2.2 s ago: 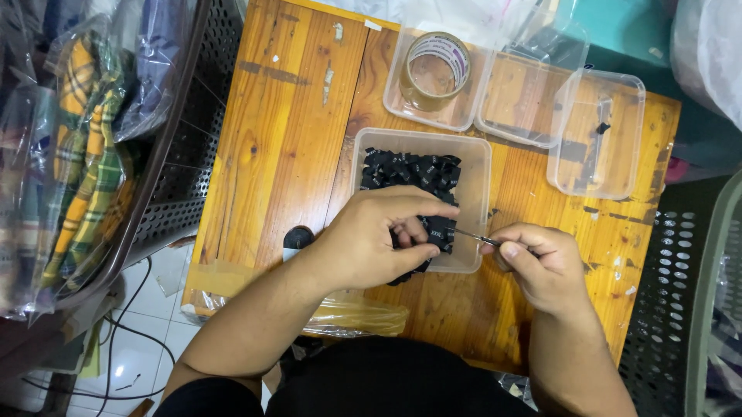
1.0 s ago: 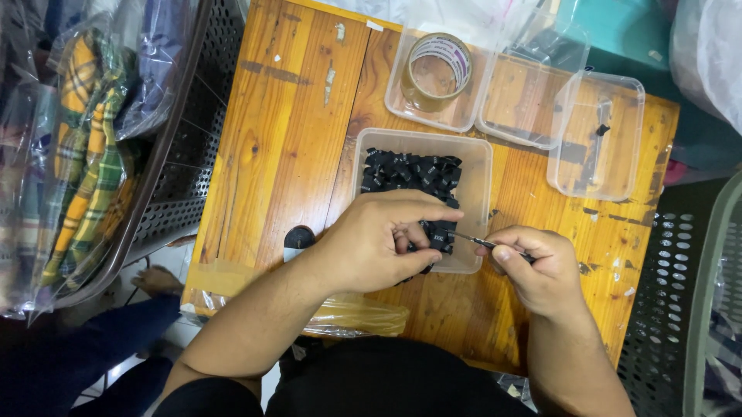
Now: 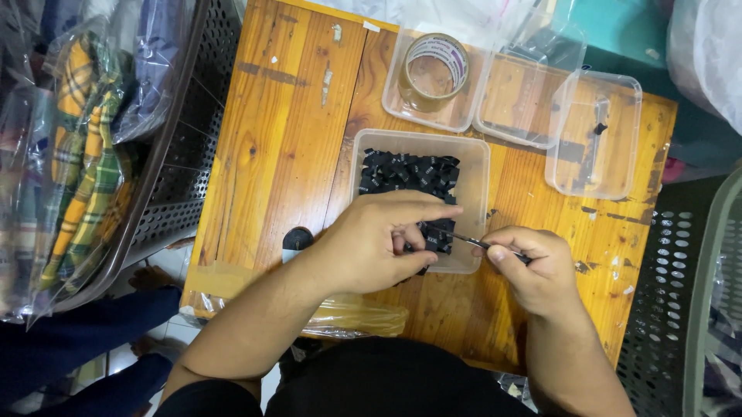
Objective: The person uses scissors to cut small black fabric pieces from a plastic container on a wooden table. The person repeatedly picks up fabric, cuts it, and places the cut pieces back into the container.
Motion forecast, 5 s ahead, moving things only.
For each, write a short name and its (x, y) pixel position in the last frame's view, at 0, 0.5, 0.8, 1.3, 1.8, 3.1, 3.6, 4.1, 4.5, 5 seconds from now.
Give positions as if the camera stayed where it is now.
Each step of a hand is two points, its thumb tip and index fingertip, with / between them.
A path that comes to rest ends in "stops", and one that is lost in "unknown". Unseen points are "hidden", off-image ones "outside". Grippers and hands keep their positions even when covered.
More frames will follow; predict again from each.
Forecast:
black thread snips: (481, 243) (485, 234) (493, 225) (533, 233) (520, 244) (505, 250) (506, 253) (501, 254) (505, 255) (521, 254)
black fabric label strip: (435, 235) (427, 230) (439, 240) (456, 235) (471, 233) (466, 233) (467, 233) (465, 237) (463, 236) (450, 249)
left hand: (430, 251)/(460, 211) (428, 234)/(441, 196) (445, 234)/(444, 224) (454, 225)/(444, 206) (476, 244)/(489, 223) (464, 250)/(482, 216) (464, 252)/(481, 219) (466, 254)/(485, 221) (460, 251)/(481, 215) (460, 237)/(462, 236)
right hand: (485, 244)/(475, 250) (492, 244)/(479, 232) (500, 235)/(490, 228) (542, 233)/(529, 232) (528, 240)/(506, 243) (512, 259)/(500, 249) (514, 258)/(502, 252) (506, 262)/(497, 253) (511, 260)/(504, 252) (536, 259)/(522, 251)

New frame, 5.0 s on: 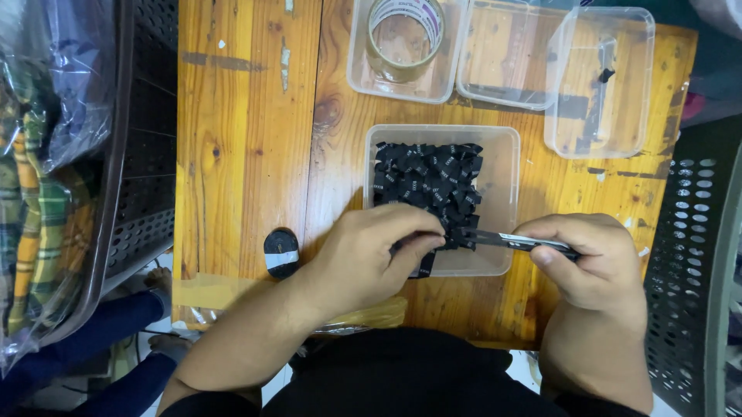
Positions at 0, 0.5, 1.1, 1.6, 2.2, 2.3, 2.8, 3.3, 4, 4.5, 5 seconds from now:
black thread snips: (516, 241) (511, 233) (538, 204) (574, 181) (603, 180) (613, 180) (623, 180) (588, 189) (514, 222) (506, 230) (503, 232)
black fabric label strip: (430, 253) (424, 250) (452, 252) (468, 245) (475, 246) (480, 243) (491, 247) (482, 237) (448, 219) (455, 226) (455, 229)
left hand: (440, 239)/(442, 236) (433, 220)/(435, 220) (453, 257)/(434, 239) (388, 375)/(377, 332) (433, 301)/(413, 293) (434, 307)/(411, 302) (410, 332)/(388, 341) (483, 265)/(499, 253) (447, 226)/(465, 196) (451, 239)/(472, 205) (454, 244)/(475, 207)
right hand: (532, 247)/(517, 237) (528, 238)/(516, 227) (477, 257)/(520, 257) (497, 219)/(538, 233) (509, 210)/(550, 229) (515, 213)/(555, 231) (525, 222)/(567, 230) (501, 223)/(534, 238) (529, 229)/(513, 227) (515, 237)/(496, 231) (511, 238)/(496, 234)

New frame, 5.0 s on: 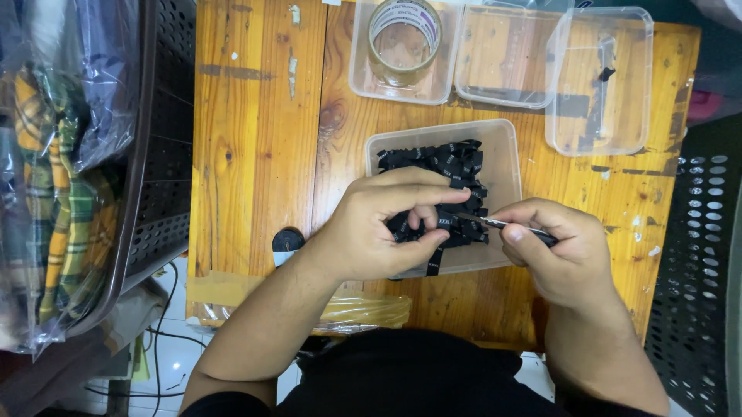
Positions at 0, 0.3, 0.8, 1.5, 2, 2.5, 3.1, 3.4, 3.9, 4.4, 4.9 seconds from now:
black thread snips: (499, 224) (494, 225) (493, 225) (528, 209) (552, 201) (602, 197) (539, 184) (507, 191) (495, 217) (490, 220) (487, 222)
black fabric label strip: (448, 218) (448, 222) (444, 219) (441, 219) (457, 240) (476, 231) (422, 188) (420, 189) (427, 203) (430, 211) (433, 215)
clear plastic tub of black labels: (444, 198) (444, 198) (444, 198) (444, 198) (444, 198) (440, 196) (415, 203) stops
left hand: (448, 233)/(465, 195) (451, 239)/(467, 201) (443, 234)/(463, 195) (443, 227)/(462, 182) (456, 246)/(477, 191) (456, 260)/(490, 250) (423, 203)/(427, 172) (423, 201)/(432, 173) (426, 221)/(440, 182) (434, 229)/(450, 188) (435, 233)/(451, 191)
right hand: (506, 229)/(492, 226) (501, 230)/(488, 227) (501, 231)/(490, 228) (519, 238)/(519, 212) (474, 240)/(523, 247) (494, 222)/(544, 237) (534, 192)/(518, 199) (509, 205)/(506, 227) (518, 226)/(490, 225) (506, 228)/(487, 224) (501, 228)/(482, 221)

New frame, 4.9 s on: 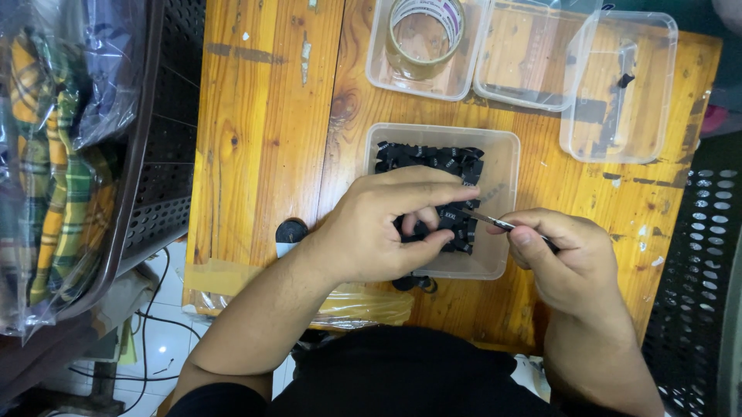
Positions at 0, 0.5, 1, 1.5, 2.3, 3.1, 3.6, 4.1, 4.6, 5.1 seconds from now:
black fabric label strip: (452, 215) (452, 216) (455, 220) (439, 216) (435, 224) (450, 226) stops
left hand: (452, 234)/(475, 193) (452, 235)/(476, 191) (452, 240)/(480, 196) (439, 230)/(455, 190) (446, 205)/(457, 205) (458, 243)/(471, 203) (456, 245)/(472, 203) (457, 248)/(473, 207) (453, 242)/(470, 200) (453, 243)/(469, 199)
right hand: (516, 232)/(496, 224) (515, 233)/(493, 225) (509, 233)/(490, 227) (533, 231)/(510, 225) (533, 230)/(507, 226) (513, 238)/(495, 237) (509, 239)/(486, 234) (505, 239)/(487, 233) (510, 238)/(487, 231) (513, 239)/(494, 233)

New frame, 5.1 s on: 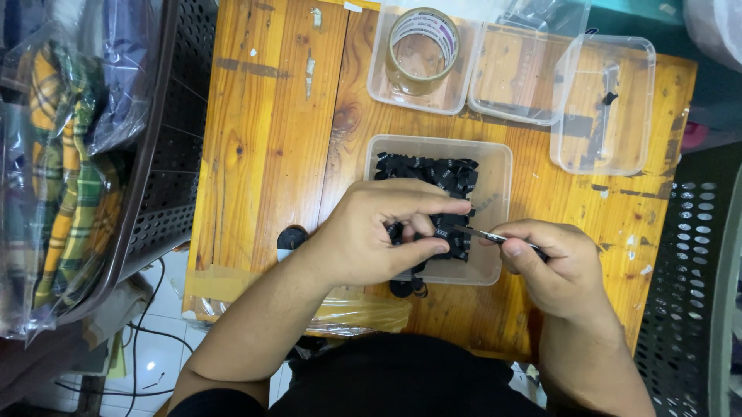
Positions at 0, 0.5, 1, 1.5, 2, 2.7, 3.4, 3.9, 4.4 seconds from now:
black thread snips: (494, 236) (497, 235) (493, 236) (492, 236) (489, 236) (488, 238) (509, 229) (497, 235) (541, 232)
black fabric label strip: (443, 227) (440, 224) (443, 227) (443, 227) (443, 227) (445, 230) (446, 223) (455, 233) (471, 230)
left hand: (451, 246)/(466, 204) (447, 239)/(460, 200) (449, 246)/(466, 201) (451, 247)/(465, 202) (450, 247)/(465, 202) (451, 250)/(469, 206) (448, 242)/(462, 198) (461, 235)/(463, 213) (448, 255)/(473, 213)
right hand: (507, 244)/(489, 239) (513, 243)/(493, 237) (507, 244)/(490, 239) (505, 246)/(488, 239) (503, 244)/(482, 237) (499, 245)/(482, 237) (517, 252)/(496, 235) (440, 260)/(483, 263) (467, 248)/(512, 255)

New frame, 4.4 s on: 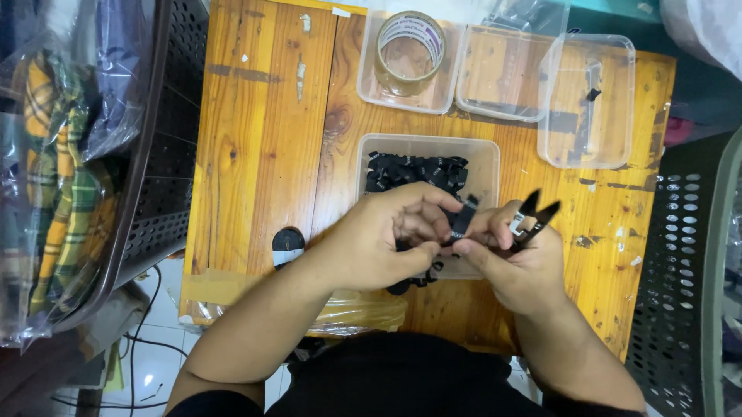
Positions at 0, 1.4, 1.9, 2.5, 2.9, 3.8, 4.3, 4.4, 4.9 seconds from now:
black thread snips: (527, 222) (545, 212) (575, 200) (547, 217) (554, 224) (503, 224) (488, 225) (486, 225) (488, 232)
black fabric label strip: (460, 222) (479, 220) (449, 227) (468, 228) (466, 232) (431, 211) (434, 215) (433, 218) (436, 225)
left hand: (437, 247)/(461, 205) (453, 244)/(480, 233) (447, 243)/(458, 213) (466, 260)/(475, 230) (456, 256)/(460, 228) (432, 223)/(444, 194) (435, 226)/(445, 197) (435, 231)/(447, 198) (436, 241)/(452, 200)
right hand: (457, 241)/(501, 246) (470, 237)/(506, 243) (481, 225)/(524, 226) (462, 238)/(505, 243) (465, 245)/(510, 250) (526, 231)/(493, 239) (502, 231)/(484, 227) stops

